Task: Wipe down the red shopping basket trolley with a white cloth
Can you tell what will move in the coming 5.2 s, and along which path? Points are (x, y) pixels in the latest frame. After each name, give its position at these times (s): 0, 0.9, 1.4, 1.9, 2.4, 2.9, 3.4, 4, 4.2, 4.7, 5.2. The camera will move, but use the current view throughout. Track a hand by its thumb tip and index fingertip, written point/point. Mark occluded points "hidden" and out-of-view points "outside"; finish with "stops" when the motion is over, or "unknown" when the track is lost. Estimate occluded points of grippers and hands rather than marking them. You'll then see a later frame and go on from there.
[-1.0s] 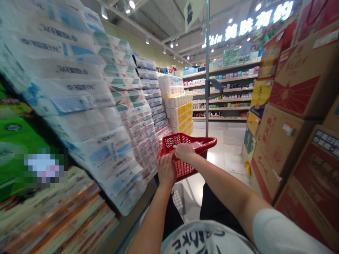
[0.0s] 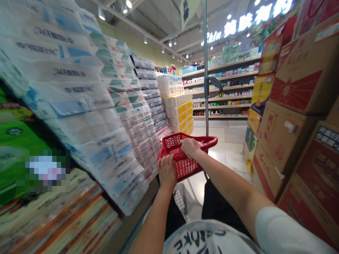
white cloth: (182, 143) (190, 143) (190, 146) (193, 148) (196, 143) (197, 145) (194, 143) (193, 145) (191, 144) stops
left hand: (174, 162)/(173, 154) (174, 163)/(173, 156) (174, 163)/(173, 156) (185, 154)/(181, 147) (185, 156)/(181, 148) (183, 158)/(180, 150) (180, 155)/(177, 148) stops
right hand: (182, 143)/(183, 145) (189, 143)/(190, 145) (189, 145)/(190, 146) (191, 146)/(190, 145) (197, 143)/(197, 144) (196, 146)/(198, 145) (195, 146)/(195, 144) (193, 150)/(192, 144) (191, 146)/(190, 142) (190, 146)/(189, 143) (189, 148)/(187, 144)

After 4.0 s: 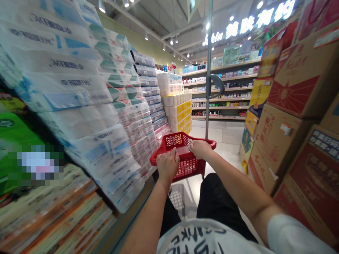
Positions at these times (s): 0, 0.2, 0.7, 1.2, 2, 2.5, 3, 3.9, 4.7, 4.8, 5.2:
white cloth: (191, 144) (189, 144) (188, 145) (188, 146) (187, 151) (183, 153) (184, 153) (183, 151) (187, 153) (185, 153) (180, 152)
left hand: (178, 154)/(176, 147) (177, 155)/(175, 147) (178, 155)/(175, 147) (177, 155)/(176, 147) (177, 155)/(175, 147) (177, 155)/(175, 147) (177, 155)/(176, 147) (177, 156)/(176, 149) (168, 156)/(168, 152) (165, 156)/(166, 157) (166, 157)/(167, 160)
right hand: (191, 149)/(190, 144) (189, 145)/(188, 141) (188, 145)/(187, 143) (187, 147)/(185, 143) (187, 157)/(182, 149) (184, 158)/(179, 151) (183, 156)/(180, 148) (182, 154)/(178, 148) (187, 155)/(183, 148) (184, 157)/(180, 150) (179, 156)/(175, 149)

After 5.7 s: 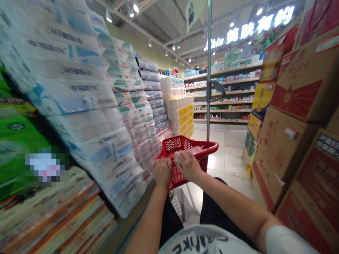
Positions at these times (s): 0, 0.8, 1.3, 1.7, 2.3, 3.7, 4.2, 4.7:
white cloth: (179, 160) (178, 161) (179, 162) (179, 162) (179, 162) (183, 153) (183, 163) (184, 154)
right hand: (178, 162)/(174, 156) (177, 165)/(173, 157) (183, 169)/(175, 164) (183, 169)/(175, 164) (180, 162)/(176, 155) (184, 150)/(185, 151) (185, 167)/(179, 159) (184, 151)/(185, 151)

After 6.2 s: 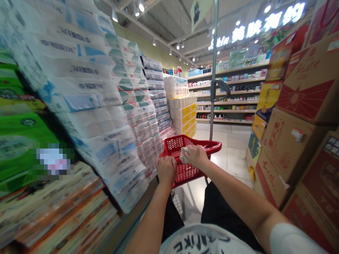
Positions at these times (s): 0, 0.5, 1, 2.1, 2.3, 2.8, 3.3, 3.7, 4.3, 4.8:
left hand: (174, 159)/(174, 161) (175, 158)/(175, 161) (179, 157)/(178, 160) (178, 157)/(178, 160) (178, 157)/(178, 161) (180, 157)/(179, 160) (181, 158)/(180, 160) stops
right hand: (185, 151)/(187, 152) (190, 156)/(188, 151) (189, 149)/(188, 142) (186, 149)/(187, 147) (185, 153)/(184, 148) (186, 152)/(186, 149) (187, 149)/(188, 149) stops

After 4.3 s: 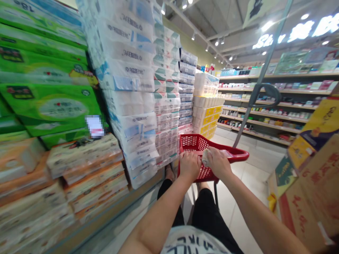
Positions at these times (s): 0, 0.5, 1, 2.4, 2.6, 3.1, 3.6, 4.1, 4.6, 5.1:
white cloth: (207, 158) (206, 154) (206, 155) (213, 162) (215, 155) (213, 159) (219, 155) (219, 158) (220, 155) (210, 159)
red shopping basket trolley: (205, 155) (206, 154) (205, 154) (218, 157) (216, 155) (213, 155) stops
left hand: (199, 158)/(198, 160) (200, 158)/(198, 160) (199, 159)/(198, 161) (207, 157)/(205, 160) (206, 157)/(204, 159) (207, 157)/(205, 159) (205, 157)/(203, 159) stops
right hand: (208, 152)/(208, 148) (208, 151)/(208, 150) (209, 151)/(208, 150) (216, 158)/(213, 153) (217, 154)/(215, 151) (216, 158)/(214, 151) (221, 156)/(219, 150) (226, 158)/(223, 151) (223, 155)/(220, 150) (215, 155)/(213, 150)

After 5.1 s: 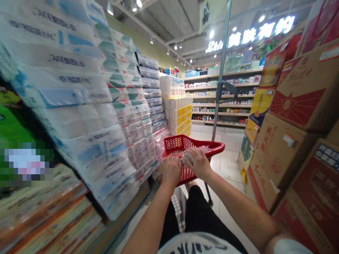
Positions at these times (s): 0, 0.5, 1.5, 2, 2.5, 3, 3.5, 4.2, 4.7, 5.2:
white cloth: (186, 159) (191, 155) (192, 154) (188, 161) (192, 155) (187, 161) (193, 154) (194, 158) (199, 155) (195, 158)
right hand: (189, 154)/(187, 150) (190, 154)/(188, 152) (192, 154)/(189, 152) (192, 156)/(188, 153) (192, 155)/(189, 153) (190, 156)/(187, 154) (194, 155)/(190, 152) (197, 159)/(192, 153) (201, 156)/(197, 151) (198, 155)/(195, 152)

